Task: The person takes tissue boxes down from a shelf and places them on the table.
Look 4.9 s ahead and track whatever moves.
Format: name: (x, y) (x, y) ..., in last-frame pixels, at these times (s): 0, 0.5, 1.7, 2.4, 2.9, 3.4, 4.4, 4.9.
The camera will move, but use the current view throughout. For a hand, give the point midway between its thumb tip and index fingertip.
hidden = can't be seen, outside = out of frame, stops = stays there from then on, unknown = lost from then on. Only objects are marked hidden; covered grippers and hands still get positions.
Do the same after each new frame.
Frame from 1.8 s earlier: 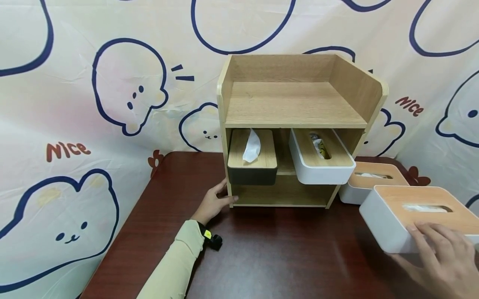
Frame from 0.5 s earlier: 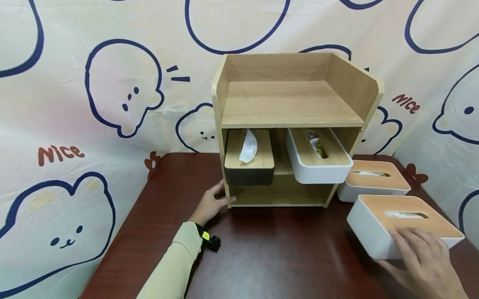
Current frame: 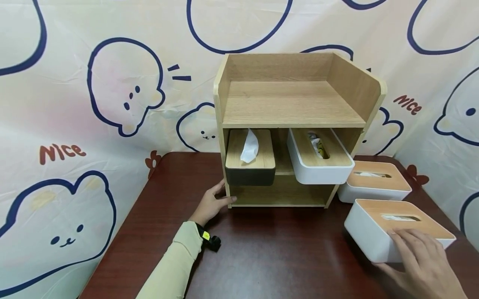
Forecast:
right hand: (380, 254) (373, 251) (361, 250) (354, 250) (349, 247) (349, 248) (349, 250) (346, 252)

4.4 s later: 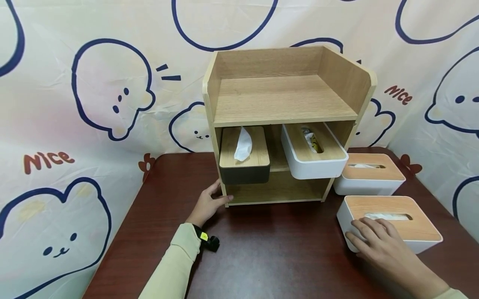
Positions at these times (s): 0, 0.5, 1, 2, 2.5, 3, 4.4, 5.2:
right hand: (347, 243) (343, 246) (343, 240) (349, 226) (349, 217) (350, 202) (352, 146) (353, 144)

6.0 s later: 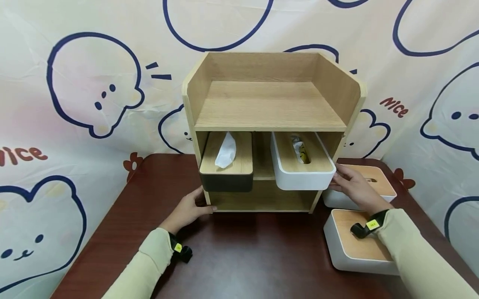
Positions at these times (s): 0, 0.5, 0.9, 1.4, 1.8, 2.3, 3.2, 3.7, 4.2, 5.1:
white tissue box with pale bamboo lid and yellow pack: (302, 159) (302, 159) (302, 159) (302, 159) (302, 159) (303, 160) (301, 158) (301, 158) (300, 158) (293, 157)
left hand: (209, 194) (204, 214) (231, 216) (277, 207) (282, 188) (293, 176) (318, 175) (330, 173) (328, 173) (316, 175)
right hand: (326, 167) (328, 160) (327, 149) (325, 154) (324, 155) (324, 156) (324, 157) (325, 161) (324, 158) (323, 156)

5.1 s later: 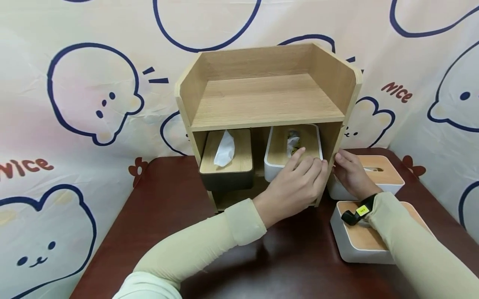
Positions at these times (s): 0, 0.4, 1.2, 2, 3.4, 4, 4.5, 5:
white tissue box with pale bamboo lid and yellow pack: (293, 152) (294, 153) (290, 153) (290, 152) (292, 159) (298, 161) (297, 162) (292, 163)
left hand: (316, 167) (318, 166) (312, 167) (307, 170) (311, 185) (310, 195) (303, 200) (287, 209)

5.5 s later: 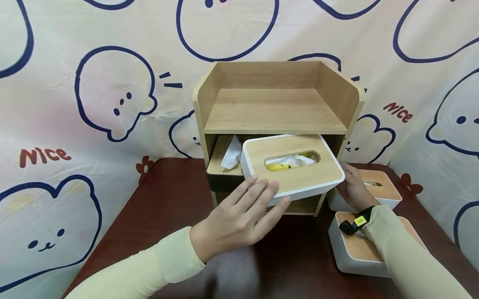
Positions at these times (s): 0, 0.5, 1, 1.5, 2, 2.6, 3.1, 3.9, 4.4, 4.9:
white tissue box with pale bamboo lid and yellow pack: (292, 167) (283, 167) (285, 186) (283, 196) (286, 201) (289, 213) (289, 220) (286, 222) (285, 222) (286, 226)
left hand: (273, 202) (252, 199) (242, 205) (242, 221) (244, 229) (248, 242) (251, 249) (251, 249) (253, 249) (255, 249)

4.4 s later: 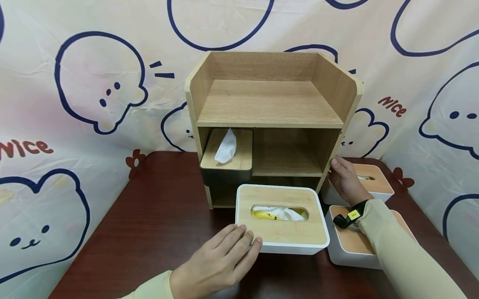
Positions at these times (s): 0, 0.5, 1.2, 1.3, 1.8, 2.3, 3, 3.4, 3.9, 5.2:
white tissue box with pale bamboo lid and yellow pack: (281, 218) (282, 222) (281, 224) (281, 224) (281, 228) (282, 232) (280, 233) stops
left hand: (248, 246) (250, 246) (251, 245) (251, 245) (252, 248) (255, 250) (254, 251) (254, 251) (252, 251) (253, 255)

